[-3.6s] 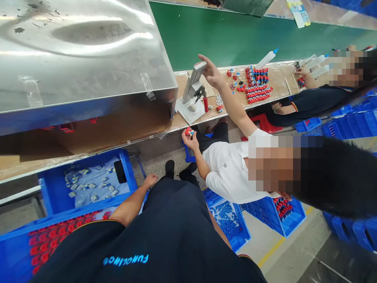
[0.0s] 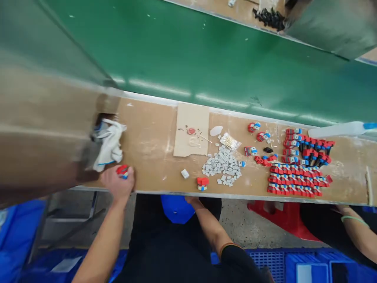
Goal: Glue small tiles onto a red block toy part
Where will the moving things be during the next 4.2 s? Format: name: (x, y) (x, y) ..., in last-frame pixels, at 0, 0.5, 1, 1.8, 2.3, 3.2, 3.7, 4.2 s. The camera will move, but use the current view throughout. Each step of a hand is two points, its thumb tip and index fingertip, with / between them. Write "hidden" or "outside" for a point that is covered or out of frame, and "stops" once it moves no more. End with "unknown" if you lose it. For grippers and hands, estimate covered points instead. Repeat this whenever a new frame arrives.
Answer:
red block toy part: (123, 171) (121, 175) (153, 198) (187, 216) (187, 218) (193, 223) (195, 221) (194, 216)
left hand: (133, 166)/(124, 167) (128, 170)/(118, 171) (164, 211)/(151, 180) (184, 230)/(186, 206) (185, 234)/(188, 209) (199, 235)/(197, 218) (203, 222)/(209, 211) (196, 237)/(193, 212)

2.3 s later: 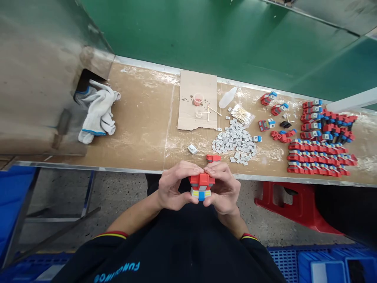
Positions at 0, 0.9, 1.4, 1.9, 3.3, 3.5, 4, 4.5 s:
red block toy part: (201, 186) (211, 192) (213, 189) (208, 188) (144, 157) (149, 135) (138, 111) (127, 140)
red block toy part: (213, 159) (213, 159) (213, 159) (213, 159) (213, 159) (213, 161) (193, 156) (153, 125)
small grey-white block: (192, 149) (192, 149) (192, 149) (192, 149) (192, 149) (192, 149) (188, 145) (171, 124)
left hand: (200, 208)/(202, 172) (221, 207)/(217, 182) (223, 193)/(235, 168) (215, 212)/(211, 171) (154, 165)/(147, 150) (157, 139)/(147, 129) (145, 114)/(135, 101) (135, 144)/(127, 133)
right hand: (203, 206)/(207, 174) (219, 209)/(216, 177) unknown

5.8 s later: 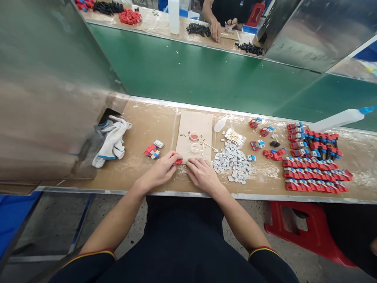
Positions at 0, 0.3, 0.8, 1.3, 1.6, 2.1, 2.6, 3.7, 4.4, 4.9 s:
red block toy part: (178, 161) (169, 165) (175, 129) (175, 133) (177, 138) (178, 140) (179, 141) (183, 144) (186, 151) (186, 150)
cotton swab: (210, 146) (210, 146) (198, 153) (196, 153) (197, 153) (195, 148) (197, 147) (199, 144) (195, 146) (195, 146)
left hand: (174, 165)/(184, 162) (170, 168)/(175, 162) (184, 138)/(178, 124) (184, 139)/(178, 130) (185, 146)/(180, 137) (185, 148)/(181, 139) (185, 151)/(179, 139) (189, 153)/(184, 141) (192, 159)/(190, 148) (192, 159)/(190, 148)
right hand: (186, 171)/(184, 164) (206, 169)/(203, 167) (199, 153)/(198, 158) (201, 153)/(201, 158) (199, 156)/(197, 159) (199, 149)/(199, 152) (203, 145)/(207, 147) (206, 144)/(211, 147) (198, 148)/(204, 151) (199, 149)/(204, 152)

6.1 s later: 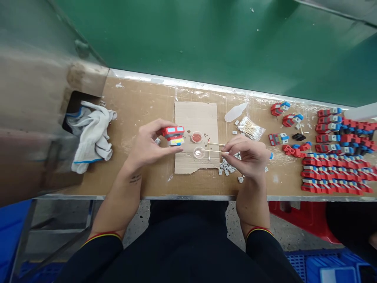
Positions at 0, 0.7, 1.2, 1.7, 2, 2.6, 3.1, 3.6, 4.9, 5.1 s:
red block toy part: (174, 136) (163, 123) (174, 177) (194, 195) (207, 202) (207, 196) (204, 197) (205, 197) (204, 207) (203, 206)
small grey tile: hidden hidden hidden (245, 194) (236, 209) (221, 207) (217, 207) (211, 204) (205, 209) (205, 210)
left hand: (185, 148)/(178, 130) (178, 135)/(164, 112) (186, 192)/(177, 167) (202, 215)/(198, 187) (213, 218)/(213, 194) (211, 211)/(210, 187) (208, 207)/(208, 187) (208, 209)/(210, 193) (205, 213)/(209, 197) (204, 211)/(209, 197)
right hand: (222, 152)/(228, 159) (254, 150)/(251, 151) (225, 145)/(226, 149) (250, 194)/(246, 199) (234, 211)/(233, 204) (221, 209)/(221, 206) (220, 205)/(213, 206) (210, 203)/(212, 206) (207, 209)/(208, 201) (207, 209)/(207, 205)

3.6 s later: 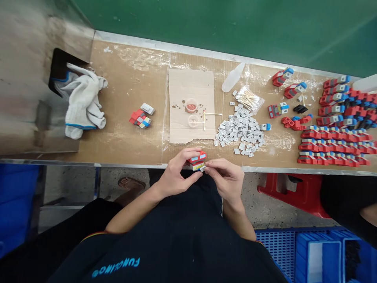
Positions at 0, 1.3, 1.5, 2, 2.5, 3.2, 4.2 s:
red block toy part: (199, 161) (196, 167) (196, 167) (196, 168) (194, 170) stops
small grey tile: (204, 166) (197, 169) (197, 170) (197, 171) (196, 173) stops
left hand: (201, 173)/(202, 157) (197, 173)/(201, 158) (196, 170)/(201, 159) (197, 173)/(200, 161) (195, 175)/(200, 163) stops
right hand: (203, 166)/(204, 166) (199, 170)/(200, 161) (199, 170)/(199, 165) (199, 172)/(199, 173) (197, 174)/(199, 177) (198, 172)/(195, 174) (198, 173)/(200, 177)

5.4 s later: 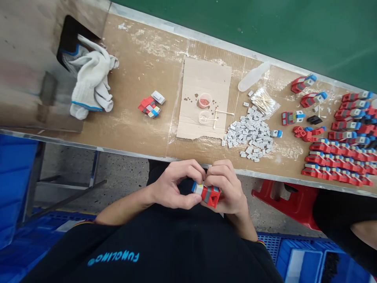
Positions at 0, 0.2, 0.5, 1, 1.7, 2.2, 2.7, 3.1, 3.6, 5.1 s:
red block toy part: (207, 194) (207, 199) (207, 199) (206, 202) (212, 191) (211, 193) (211, 194) (210, 191) stops
left hand: (205, 200)/(200, 189) (205, 203)/(200, 193) (205, 206)/(200, 195) (207, 211)/(199, 197) (209, 197)/(207, 179) (206, 198)/(205, 181) (208, 200)/(206, 182) (207, 198)/(205, 181) (204, 194)/(200, 193) (202, 198)/(206, 190)
right hand: (200, 186)/(202, 188) (199, 190)/(202, 191) (197, 194)/(202, 194) (195, 196)/(201, 198) (199, 183)/(207, 187) (198, 183)/(207, 187) (198, 181)/(207, 190) (198, 182)/(210, 185) (208, 189)/(212, 185) (207, 188)/(210, 190)

